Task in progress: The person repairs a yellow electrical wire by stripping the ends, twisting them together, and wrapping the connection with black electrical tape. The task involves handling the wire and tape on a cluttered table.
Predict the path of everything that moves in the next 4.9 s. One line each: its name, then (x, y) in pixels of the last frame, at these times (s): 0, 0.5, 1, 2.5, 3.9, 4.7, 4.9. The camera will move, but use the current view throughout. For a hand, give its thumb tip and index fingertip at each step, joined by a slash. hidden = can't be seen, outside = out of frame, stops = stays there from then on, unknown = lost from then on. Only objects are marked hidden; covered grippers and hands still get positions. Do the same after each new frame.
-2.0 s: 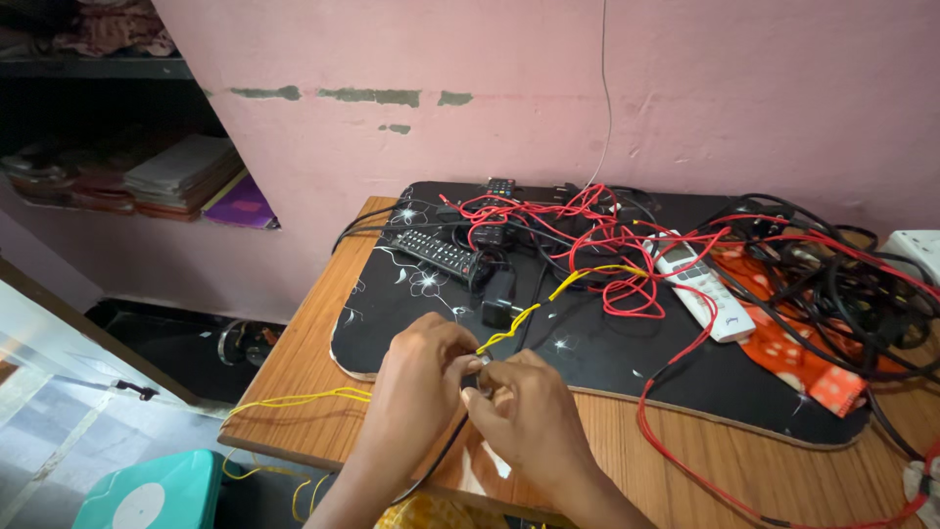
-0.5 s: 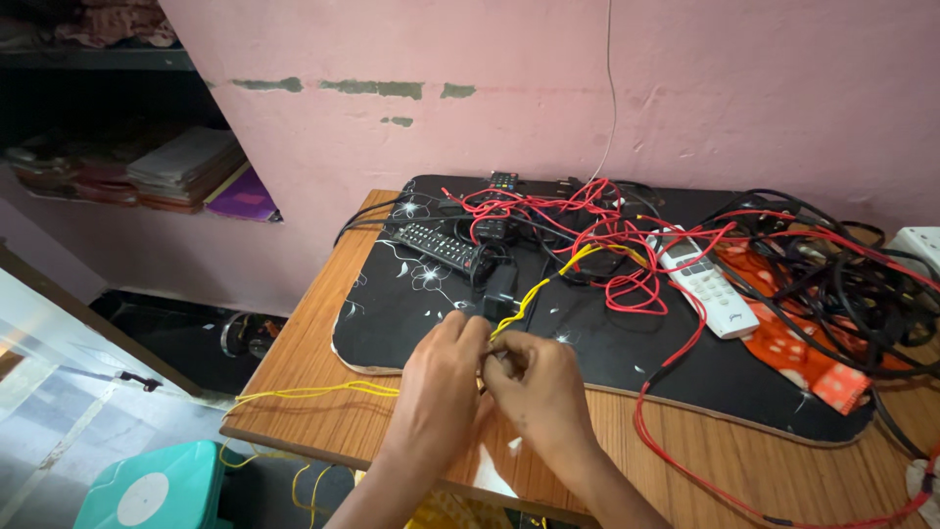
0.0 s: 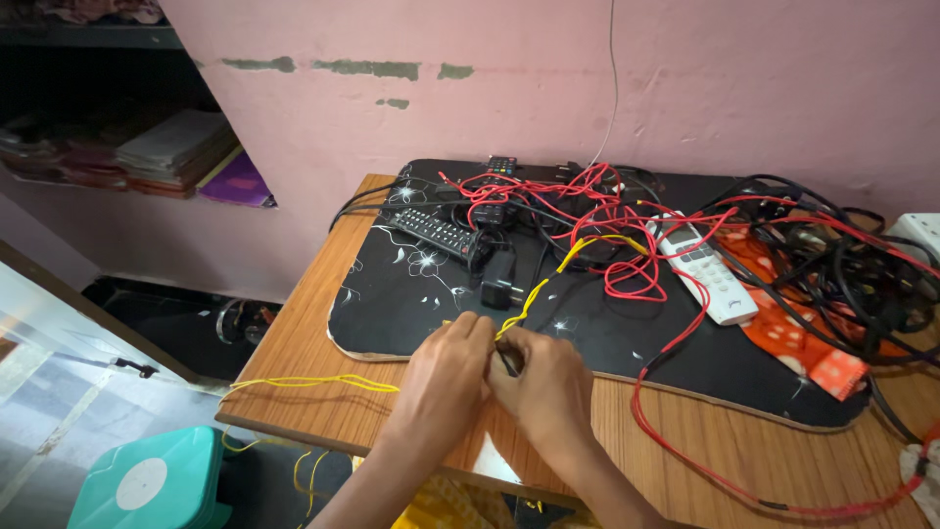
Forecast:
yellow electrical wire: (508, 325) (503, 324) (497, 299) (485, 293) (456, 331) (444, 358) (430, 362)
black electrical tape roll: (508, 357) (509, 350) (502, 325) hidden (623, 353) (763, 372) (763, 372)
left hand: (481, 372)/(484, 349) (497, 379)/(484, 346) (455, 326)/(474, 316) (448, 305)/(447, 314) (424, 345)/(427, 335) (404, 367)/(415, 334) (405, 366)/(415, 335)
right hand: (490, 353)/(504, 357) (487, 345)/(501, 346) (477, 322)/(490, 319) (632, 324)/(649, 237) (599, 353)/(596, 314) (469, 373)/(463, 341) (433, 369)/(438, 355)

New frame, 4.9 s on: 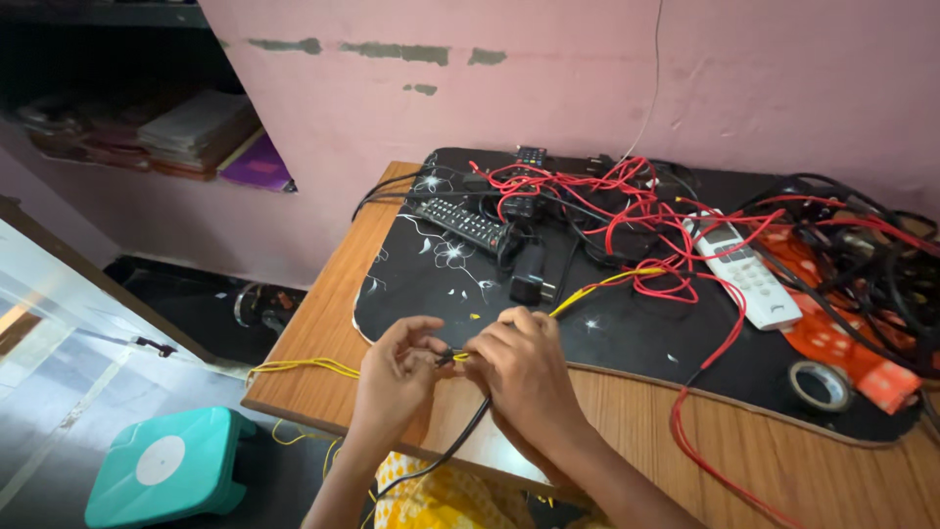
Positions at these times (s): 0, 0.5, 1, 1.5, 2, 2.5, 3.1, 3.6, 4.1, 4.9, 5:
yellow electrical wire: (458, 356) (468, 356) (466, 349) (483, 352) (494, 354) (489, 336) (491, 333) (491, 332) (490, 332) (506, 315) (508, 300)
left hand: (431, 358)/(441, 327) (457, 346)/(457, 357) (451, 353)/(451, 343) (476, 354)/(472, 340) (468, 355)/(475, 343) (469, 356)/(466, 345) (459, 347)/(466, 342) (459, 337)/(467, 319) (476, 340)/(469, 338) (433, 343)/(434, 327) (403, 333)/(402, 324)
right hand: (462, 364)/(468, 350) (486, 361)/(475, 349) (486, 360)/(483, 347) (490, 354)/(485, 343) (499, 343)/(495, 331) (501, 335)/(503, 327) (501, 334)/(501, 326) (504, 332)/(502, 323) (502, 336)/(498, 322) (597, 281)/(600, 272) (634, 261)/(641, 252)

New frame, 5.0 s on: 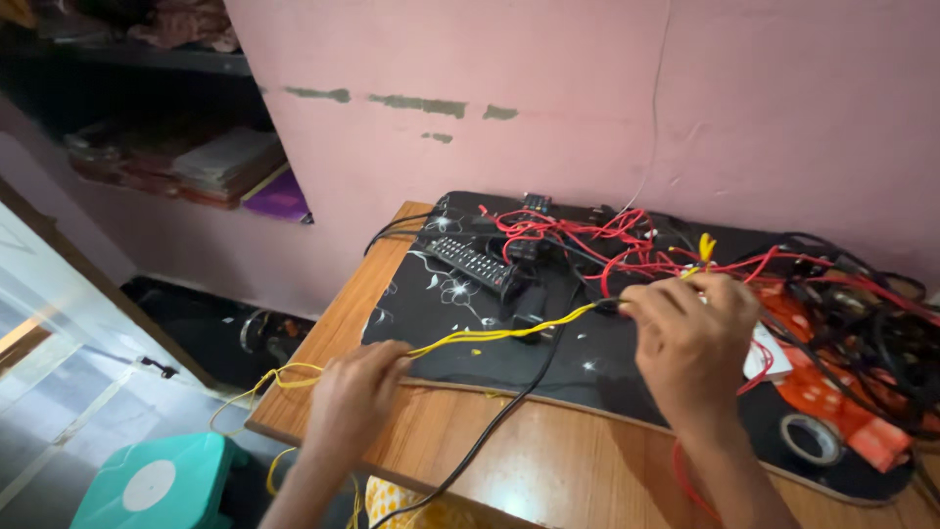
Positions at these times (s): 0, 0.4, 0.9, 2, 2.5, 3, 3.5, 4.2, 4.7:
yellow electrical wire: (507, 334) (525, 334) (537, 340) (505, 314) (503, 308) (472, 308) (472, 284) (577, 293) (530, 306)
left hand: (408, 360)/(407, 352) (438, 364)/(436, 353) (454, 344)/(452, 337) (321, 394)/(318, 389) (312, 382)/(319, 371) (263, 364)/(265, 357) (250, 341)/(255, 320) (446, 261)/(464, 251) (515, 305)/(511, 306)
right hand: (623, 304)/(628, 295) (646, 313)/(643, 298) (624, 328)/(628, 320) (705, 268)/(702, 266) (738, 254)/(734, 250) (687, 259)/(676, 259) (709, 239)/(700, 241) (854, 193)/(858, 129) (550, 318)/(542, 309)

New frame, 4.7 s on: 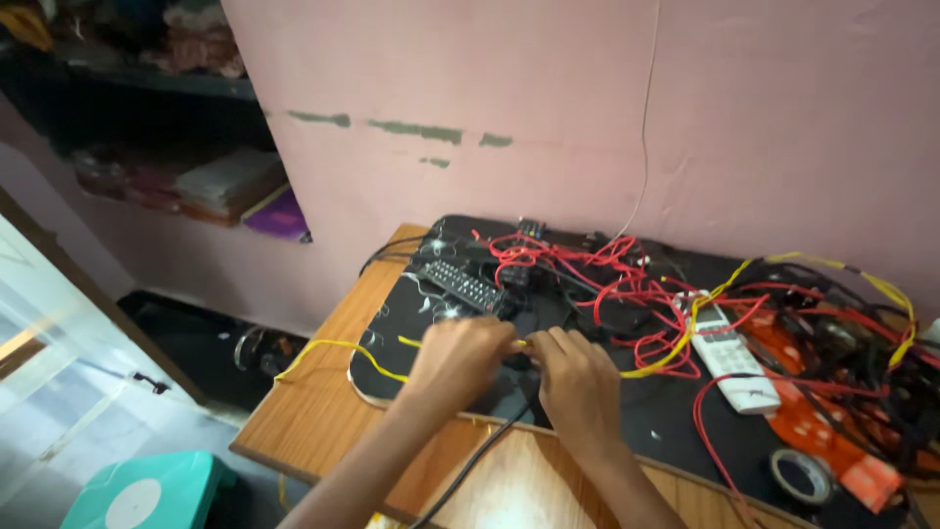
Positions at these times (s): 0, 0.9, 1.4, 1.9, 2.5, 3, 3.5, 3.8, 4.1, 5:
yellow electrical wire: (520, 345) (449, 354) (417, 370) (413, 377) (486, 366) (498, 373) (485, 381) (493, 383) (493, 379) (490, 374)
left hand: (505, 344)/(501, 345) (351, 375)/(354, 360) (257, 395)/(256, 392) (231, 414)/(228, 422) (457, 375)/(463, 347) (477, 380)/(484, 374) (460, 397)/(476, 375) (453, 394)/(469, 373) (450, 391)/(466, 368) (450, 384)/(462, 367)
right hand: (540, 358)/(531, 349) (543, 352)/(540, 353) (535, 363)/(525, 360) (522, 370)/(513, 365) (514, 376)/(514, 366) (510, 379)/(512, 366) (495, 376)/(500, 377) (489, 370)/(491, 377) (523, 350)/(511, 340) (473, 381)/(475, 384)

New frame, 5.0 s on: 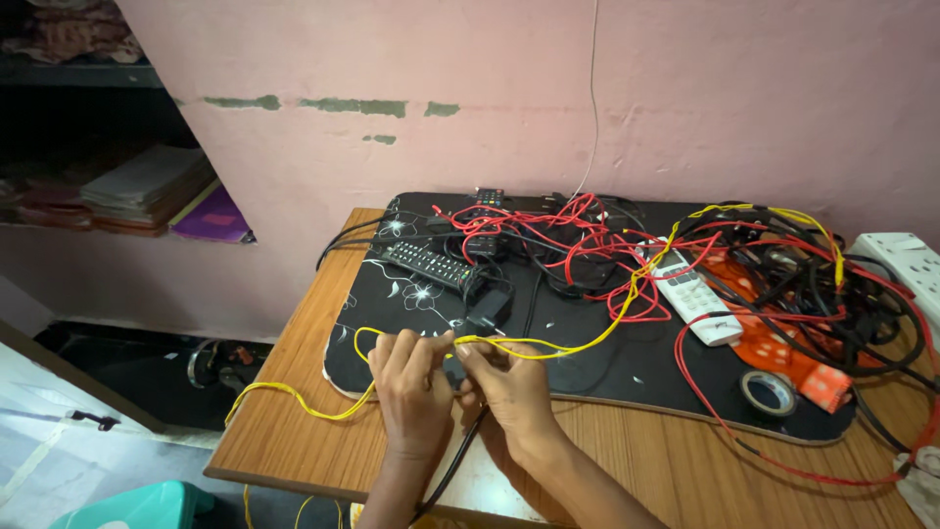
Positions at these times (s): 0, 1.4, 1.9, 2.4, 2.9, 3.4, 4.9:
yellow electrical wire: (477, 341) (454, 345) (484, 346) (473, 340) (472, 337) (483, 345) (454, 352)
small yellow tape scrap: (461, 341) (459, 334) (463, 340) (447, 330) (439, 338) (447, 344) (583, 389)
left hand: (437, 357)/(449, 338) (435, 364)/(444, 346) (455, 355)/(455, 333) (440, 347)/(440, 331) (423, 345)/(426, 338) (432, 350)/(437, 332) (411, 349)/(410, 320)
right hand: (460, 351)/(462, 354) (472, 344)/(457, 318) (461, 327)/(460, 325) (485, 283)/(465, 271) (430, 350)/(427, 345) (446, 359)/(441, 371) (579, 405)/(588, 403)

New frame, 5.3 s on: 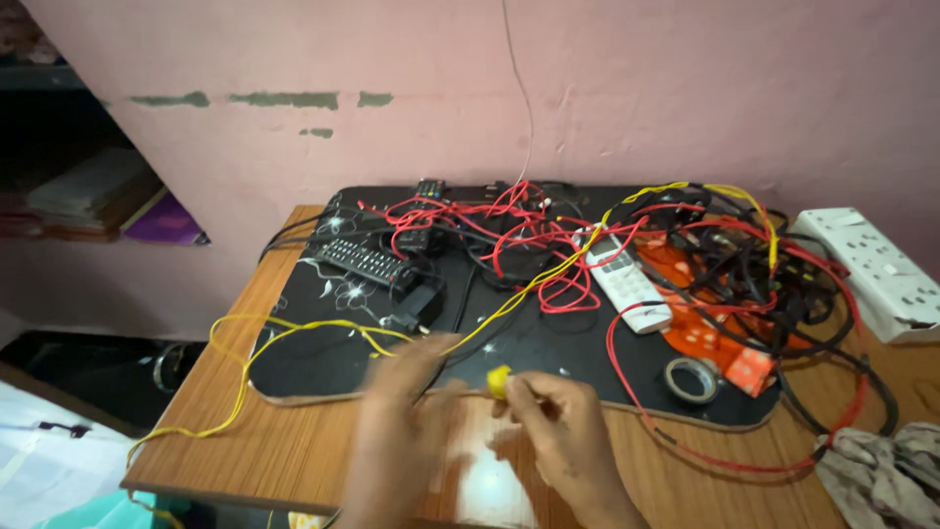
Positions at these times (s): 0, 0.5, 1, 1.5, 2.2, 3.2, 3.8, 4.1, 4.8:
yellow electrical wire: (389, 341) (389, 341) (389, 341) (389, 341) (344, 323) (326, 334) (325, 325) (317, 334) (329, 344)
small yellow tape scrap: (499, 382) (327, 442) (144, 505) hidden hidden hidden hidden hidden hidden
left hand: (457, 392)/(448, 343) (445, 401)/(448, 376) outside/(108, 511) outside (232, 402)/(226, 385) (89, 401)/(114, 403) (86, 426)/(99, 440) (77, 437)/(83, 470) (76, 473)/(94, 493)
right hand: (508, 391)/(500, 398) (487, 408)/(464, 401) (398, 415)/(384, 408) (263, 436)/(252, 432) (335, 348)/(323, 311) (403, 336)/(410, 324) (437, 275)/(444, 269) (436, 271)/(436, 263) (457, 265)/(462, 259)

